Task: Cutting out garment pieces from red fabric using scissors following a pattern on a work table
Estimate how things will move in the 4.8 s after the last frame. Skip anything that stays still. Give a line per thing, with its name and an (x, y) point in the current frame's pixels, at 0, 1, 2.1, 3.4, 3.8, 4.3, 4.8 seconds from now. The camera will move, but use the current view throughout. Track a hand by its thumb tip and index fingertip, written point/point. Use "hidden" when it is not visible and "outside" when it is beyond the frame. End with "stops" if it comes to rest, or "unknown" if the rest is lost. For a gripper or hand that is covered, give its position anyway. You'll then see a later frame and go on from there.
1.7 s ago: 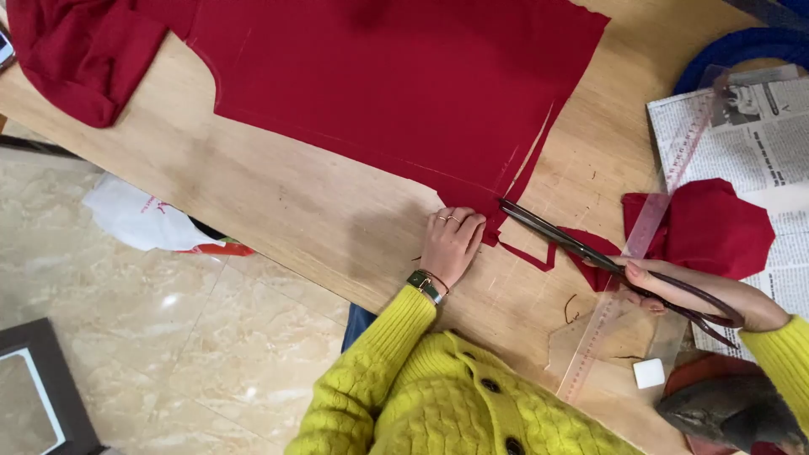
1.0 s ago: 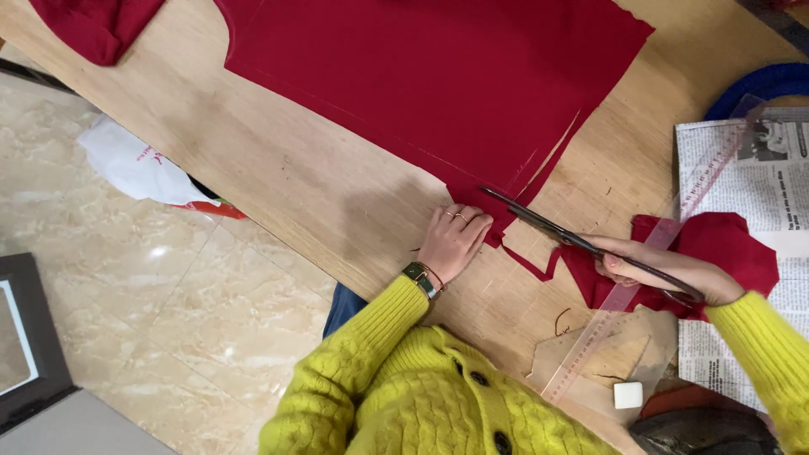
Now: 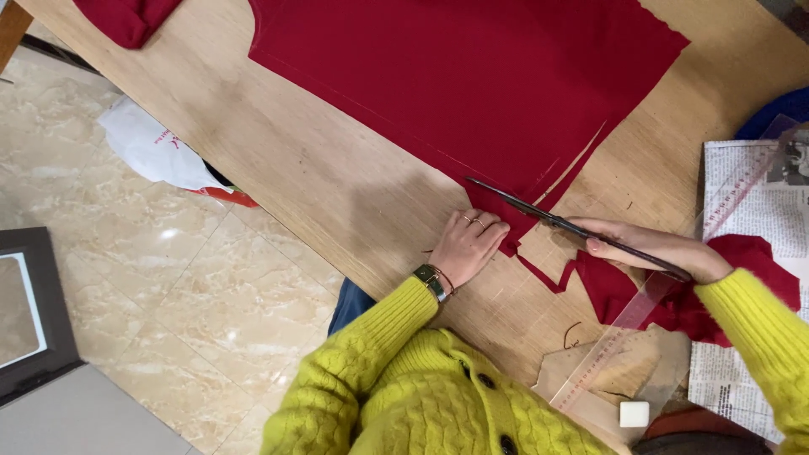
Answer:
large dark tailor's scissors: (573, 229) (549, 213) (517, 194) (492, 178) (472, 163) (455, 153) (447, 149)
red fabric offcut with thin strips: (511, 227) (511, 227) (485, 214) stops
left hand: (503, 231)/(502, 228) (502, 231)/(498, 217) (446, 184)/(448, 182) (451, 192)/(447, 195) (457, 198)/(448, 195) stops
right hand: (585, 249)/(557, 224) (553, 232)/(528, 223) (535, 209)/(501, 201) (494, 187)/(475, 193) (473, 162)/(462, 164) (452, 152)/(446, 157) (440, 153)/(444, 168)

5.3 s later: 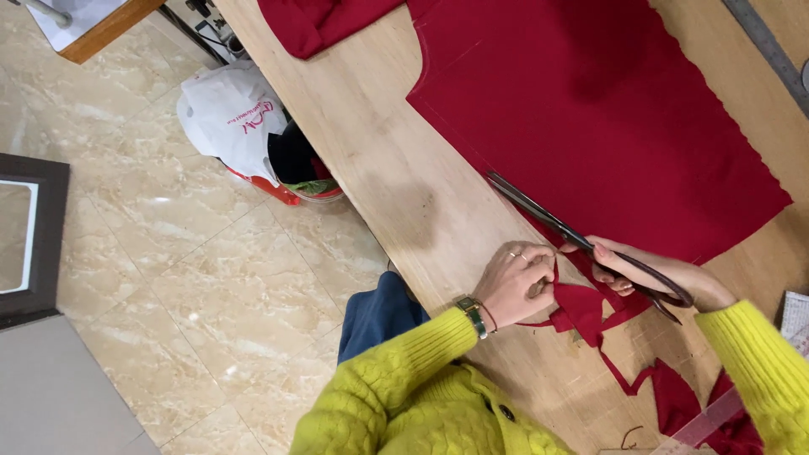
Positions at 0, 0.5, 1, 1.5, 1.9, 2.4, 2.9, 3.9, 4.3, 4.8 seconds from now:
large dark tailor's scissors: (579, 241) (582, 245) (588, 250) (563, 226) (560, 224) (558, 225) (553, 220) (552, 233) (536, 209) (539, 222)
red fabric offcut with thin strips: (579, 307) (535, 254) (536, 255) (536, 252) (536, 253) (537, 252) (536, 253) stops
left hand: (547, 284)/(549, 280) (475, 190)/(479, 180) (482, 185)/(482, 184) (481, 186)/(481, 185) (485, 188)/(483, 187) (484, 191)/(482, 189) (487, 197)/(483, 194) (475, 202)/(472, 198) (477, 203)/(474, 200) (479, 208)/(476, 205)
right hand: (593, 252)/(560, 255) (597, 258)/(560, 257) (609, 261)/(587, 289) (577, 238)/(538, 236) (575, 232)/(535, 235) (569, 232)/(534, 234) (562, 216)/(538, 215) (560, 226)/(533, 231) (541, 204)/(524, 209) (548, 222)/(521, 227)

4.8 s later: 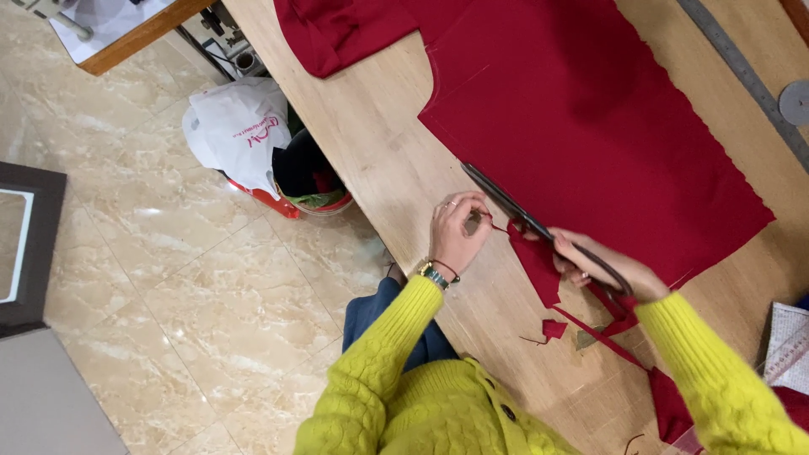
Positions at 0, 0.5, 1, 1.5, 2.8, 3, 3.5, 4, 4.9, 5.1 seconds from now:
large dark tailor's scissors: (544, 234) (594, 325) (542, 313) (458, 257) (470, 238) (471, 253) (562, 328) (667, 381) (778, 363) (780, 354)
large red fabric: (541, 104) (541, 104) (541, 104) (541, 104) (524, 85) (529, 87) (518, 63) stops
left hand: (487, 219)/(485, 216) (552, 348)/(559, 337) (518, 305)/(523, 309) (422, 130)/(433, 115) (451, 12)/outside (472, 50)/(483, 6) (500, 148)/(517, 111) (638, 316)/(662, 280) (677, 271)/(687, 266) (681, 271)/(688, 267)
right hand: (553, 233)/(526, 238) (638, 347)/(569, 324) (576, 344)/(538, 364) (479, 273)/(445, 248) (488, 257)/(457, 232) (489, 277)/(456, 248) (593, 359)/(532, 320) (707, 406)/(637, 377) outside/(753, 396) outside/(751, 369)

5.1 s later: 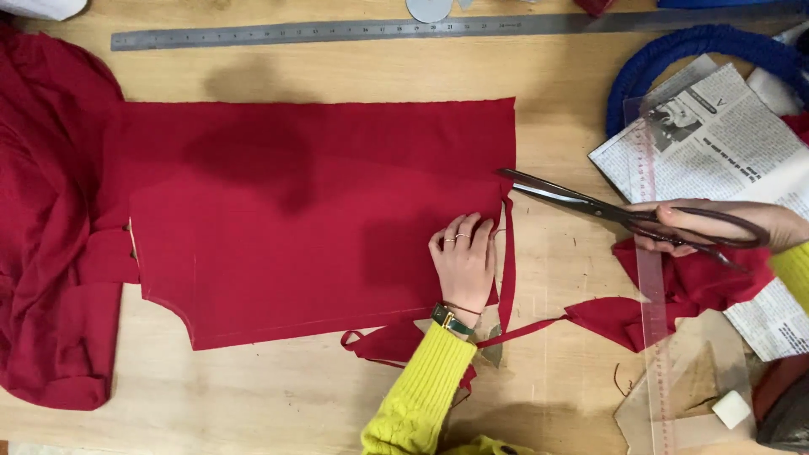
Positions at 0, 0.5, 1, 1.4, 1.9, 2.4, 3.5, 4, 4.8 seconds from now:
large dark tailor's scissors: (622, 217) (610, 194) (612, 186) (610, 188) (613, 188) (615, 187) (609, 191) stops
right hand: (652, 213)/(621, 245) (647, 209)/(600, 197) (645, 200)/(603, 182) (646, 199)/(604, 194) (641, 205)/(605, 191) (639, 203)/(605, 192) (636, 197)/(602, 207) (636, 207)/(603, 205) (637, 210)/(607, 212)

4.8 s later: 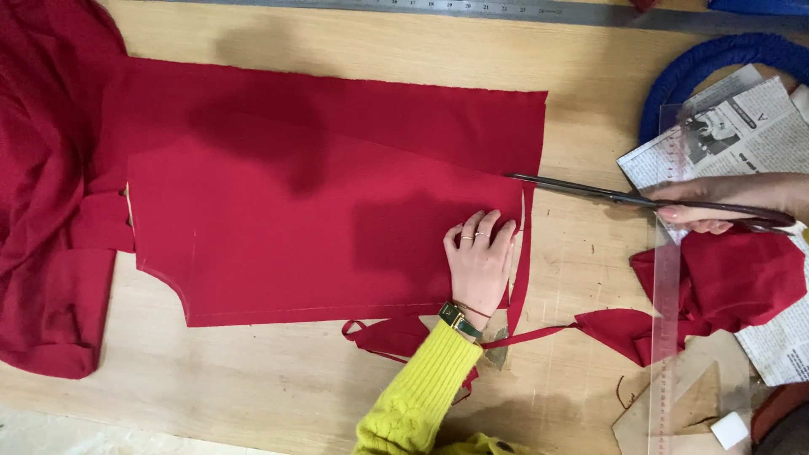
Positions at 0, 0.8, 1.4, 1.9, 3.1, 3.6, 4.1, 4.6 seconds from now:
large dark tailor's scissors: (637, 201) (601, 199) (596, 199) (562, 194) (529, 180) (500, 168) (487, 163) (478, 157)
right hand: (663, 218)/(629, 217) (635, 212)/(594, 199) (616, 214)/(581, 211) (585, 212)/(561, 190) (536, 193)/(536, 208) (502, 181)/(524, 194) (495, 174)/(495, 177) (480, 169)/(491, 181)

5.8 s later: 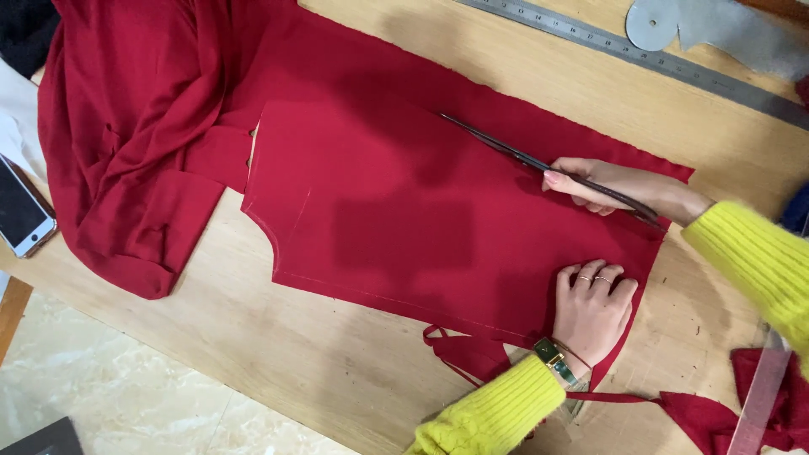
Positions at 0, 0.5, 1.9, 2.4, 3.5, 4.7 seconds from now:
large dark tailor's scissors: (544, 167) (517, 152) (456, 119) (447, 116) (671, 378) (303, 392)
large red fabric: (354, 154) (354, 154) (354, 154) (354, 154) (354, 154) (372, 141)
left hand: (621, 290)/(631, 289) (625, 293)/(630, 287) (621, 292)/(630, 283) (625, 293)/(629, 291) (585, 334)/(585, 319) (213, 197)/(211, 184)
right hand: (542, 178)/(550, 197) (511, 158)/(520, 176) (444, 121)/(470, 144) (439, 117)/(461, 148) (671, 405)/(646, 390) (290, 414)/(306, 371)

